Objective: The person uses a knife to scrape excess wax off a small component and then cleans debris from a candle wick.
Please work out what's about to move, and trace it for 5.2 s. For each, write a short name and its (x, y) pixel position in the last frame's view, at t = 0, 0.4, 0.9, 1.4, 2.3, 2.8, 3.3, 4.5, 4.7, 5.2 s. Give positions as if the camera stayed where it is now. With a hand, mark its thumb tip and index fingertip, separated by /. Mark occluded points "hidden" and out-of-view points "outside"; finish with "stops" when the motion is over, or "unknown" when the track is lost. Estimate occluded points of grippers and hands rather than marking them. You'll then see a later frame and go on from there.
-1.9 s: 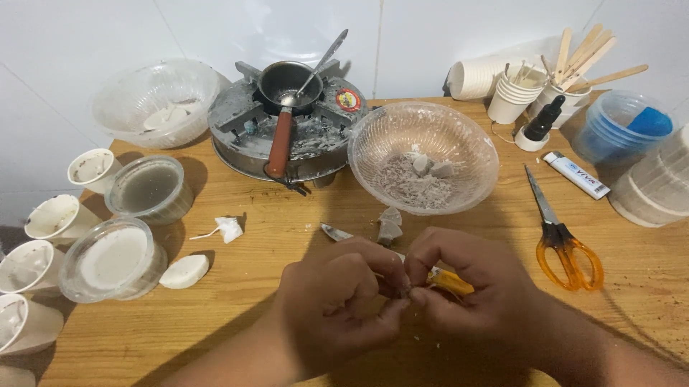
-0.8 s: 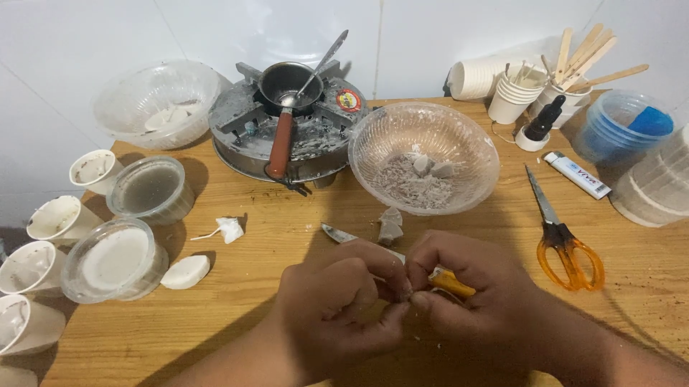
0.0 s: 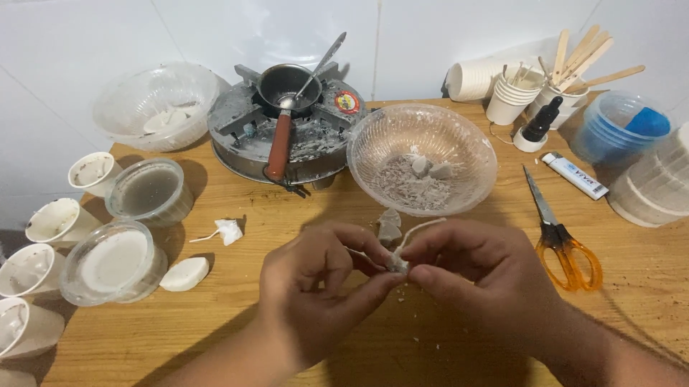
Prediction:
white candle wick with waxy tab: (397, 261) (402, 250) (400, 244) (431, 210) (433, 186) (437, 188) (418, 179) (424, 211) (432, 195) (419, 211)
left hand: (397, 276)/(332, 291) (390, 261)/(336, 283) (390, 251)/(335, 262) (418, 218)/(364, 225) (434, 198)/(425, 178) (434, 199)/(442, 181) (419, 185)/(423, 175) (427, 205)/(419, 175) (431, 204)/(432, 184) (418, 210)/(384, 205)
right hand: (415, 274)/(405, 259) (411, 261)/(406, 253) (406, 251)/(401, 241) (432, 218)/(429, 209) (443, 194)/(434, 184) (449, 186)/(432, 187) (471, 155)/(457, 159) (435, 219)/(435, 200) (443, 216)/(443, 206) (434, 222)/(437, 215)

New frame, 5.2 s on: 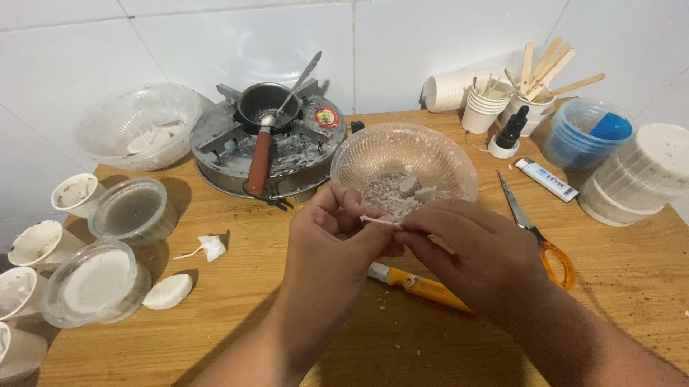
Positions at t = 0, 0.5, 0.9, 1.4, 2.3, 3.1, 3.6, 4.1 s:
white candle wick with waxy tab: (390, 223) (385, 214) (362, 197) (390, 214) (372, 207) (408, 202) (413, 198) (412, 195)
left hand: (390, 221)/(357, 218) (387, 213)/(345, 219) (370, 197)/(336, 214) (389, 207)/(343, 224) (383, 201)/(372, 200) (400, 213)/(413, 201) (402, 205)/(414, 189) (400, 203)/(404, 186)
right hand: (404, 232)/(407, 226) (406, 222)/(413, 213) (410, 205)/(411, 173) (398, 217)/(401, 204) (417, 184)/(424, 183) (413, 206)/(413, 203) (423, 195)/(423, 194) (411, 210)/(412, 201)

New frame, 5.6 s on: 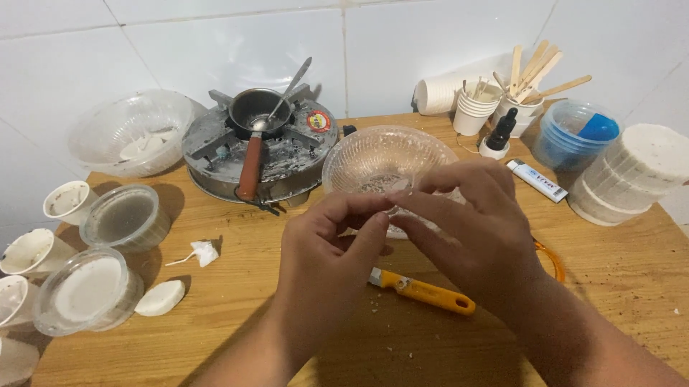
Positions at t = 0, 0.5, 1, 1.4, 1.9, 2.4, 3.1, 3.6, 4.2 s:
white candle wick with waxy tab: (392, 207) (398, 205) (386, 212) (369, 195) (363, 194) (362, 189) (334, 172) (350, 183) (351, 181)
orange-handled scissors: (544, 254) (544, 254) (544, 254) (518, 233) (514, 238) (506, 218) (421, 244) (409, 250) (408, 246)
left hand: (384, 216)/(395, 204) (388, 219)/(399, 197) (390, 219)/(390, 215) (378, 210)/(386, 214) (358, 205)/(366, 200) (357, 200)/(364, 188) (331, 186)/(340, 176) (355, 202)/(345, 180) (352, 198)/(345, 183)
right hand: (398, 213)/(395, 194) (412, 210)/(416, 212) (454, 175)/(460, 183) (510, 247)/(536, 248) (511, 257)/(545, 260) (510, 237)/(526, 238) (416, 278)/(419, 259) (400, 286)/(399, 264) (406, 277)/(386, 247)

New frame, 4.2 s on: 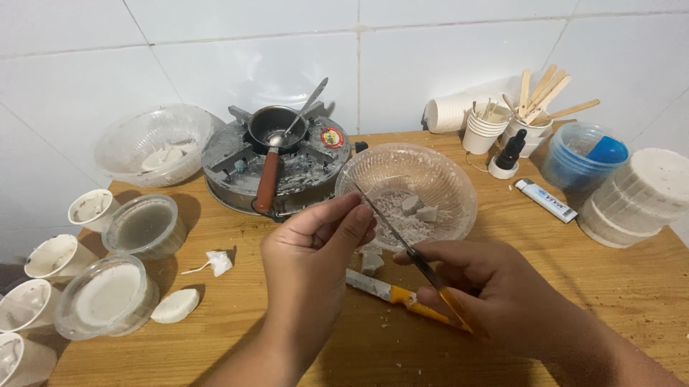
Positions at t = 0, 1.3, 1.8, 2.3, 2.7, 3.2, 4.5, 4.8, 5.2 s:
left hand: (365, 213)/(358, 198) (366, 213)/(361, 199) (357, 209)/(329, 186) (359, 211)/(346, 201) (363, 213)/(349, 207) (366, 217)/(356, 213) (344, 196)/(325, 206) (350, 199)/(333, 210) (362, 205)/(344, 212)
right hand: (416, 293)/(396, 262) (417, 289)/(396, 255) (420, 296)/(398, 255) (425, 285)/(403, 255) (424, 283)/(403, 256) (423, 275)/(407, 264) (427, 283)/(412, 265) (424, 284)/(409, 270) (424, 281)/(409, 270)

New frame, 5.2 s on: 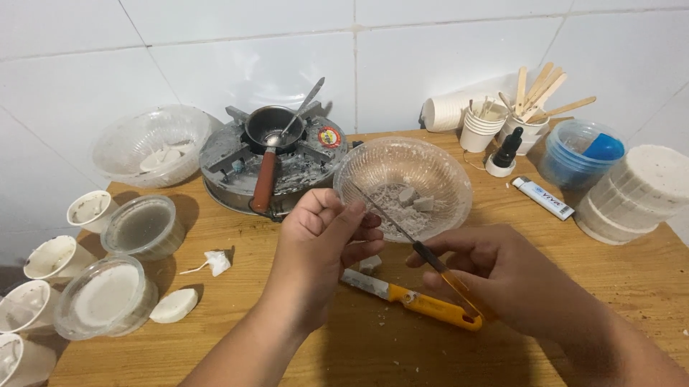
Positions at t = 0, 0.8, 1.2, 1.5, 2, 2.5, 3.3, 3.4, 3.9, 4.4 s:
white candle wick with waxy tab: (364, 204) (366, 204) (369, 201) (361, 198) (341, 184) (343, 185) (355, 199) (355, 199) (348, 190) (372, 220)
orange-handled scissors: (425, 254) (426, 257) (443, 233) (437, 246) (432, 255) (427, 258) (450, 227) (449, 226) (463, 214) (484, 221)
left hand: (359, 204)/(341, 211) (361, 207)/(345, 213) (357, 208)/(341, 215) (356, 203)/(334, 206) (329, 192)/(304, 197) (337, 197)/(307, 199) (354, 208)/(330, 206) (354, 207)/(330, 207) (345, 205)/(323, 206) (370, 226)/(360, 236)
right hand: (421, 279)/(406, 269) (423, 281)/(402, 261) (438, 257)/(421, 257) (431, 266)/(423, 272) (438, 281)/(413, 261) (427, 288)/(407, 265) (444, 249)/(427, 231) (446, 250)/(429, 230) (457, 237)/(442, 218) (477, 242)/(483, 228)

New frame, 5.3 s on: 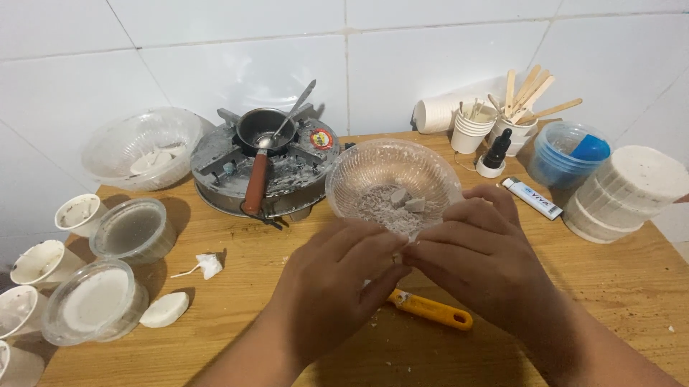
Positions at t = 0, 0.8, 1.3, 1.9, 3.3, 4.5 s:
white candle wick with waxy tab: (403, 254) (399, 257) (395, 251) (396, 251) (391, 238) (396, 239)
left hand: (406, 263)/(397, 246) (395, 251)/(386, 258) (382, 239)/(371, 270) (380, 252)/(382, 266) (378, 229)/(375, 244) (374, 227)/(374, 246)
right hand: (414, 252)/(414, 254) (403, 257)/(408, 264) (400, 255)/(405, 265) (402, 253)/(408, 268) (401, 246)/(404, 241) (410, 234)/(411, 248)

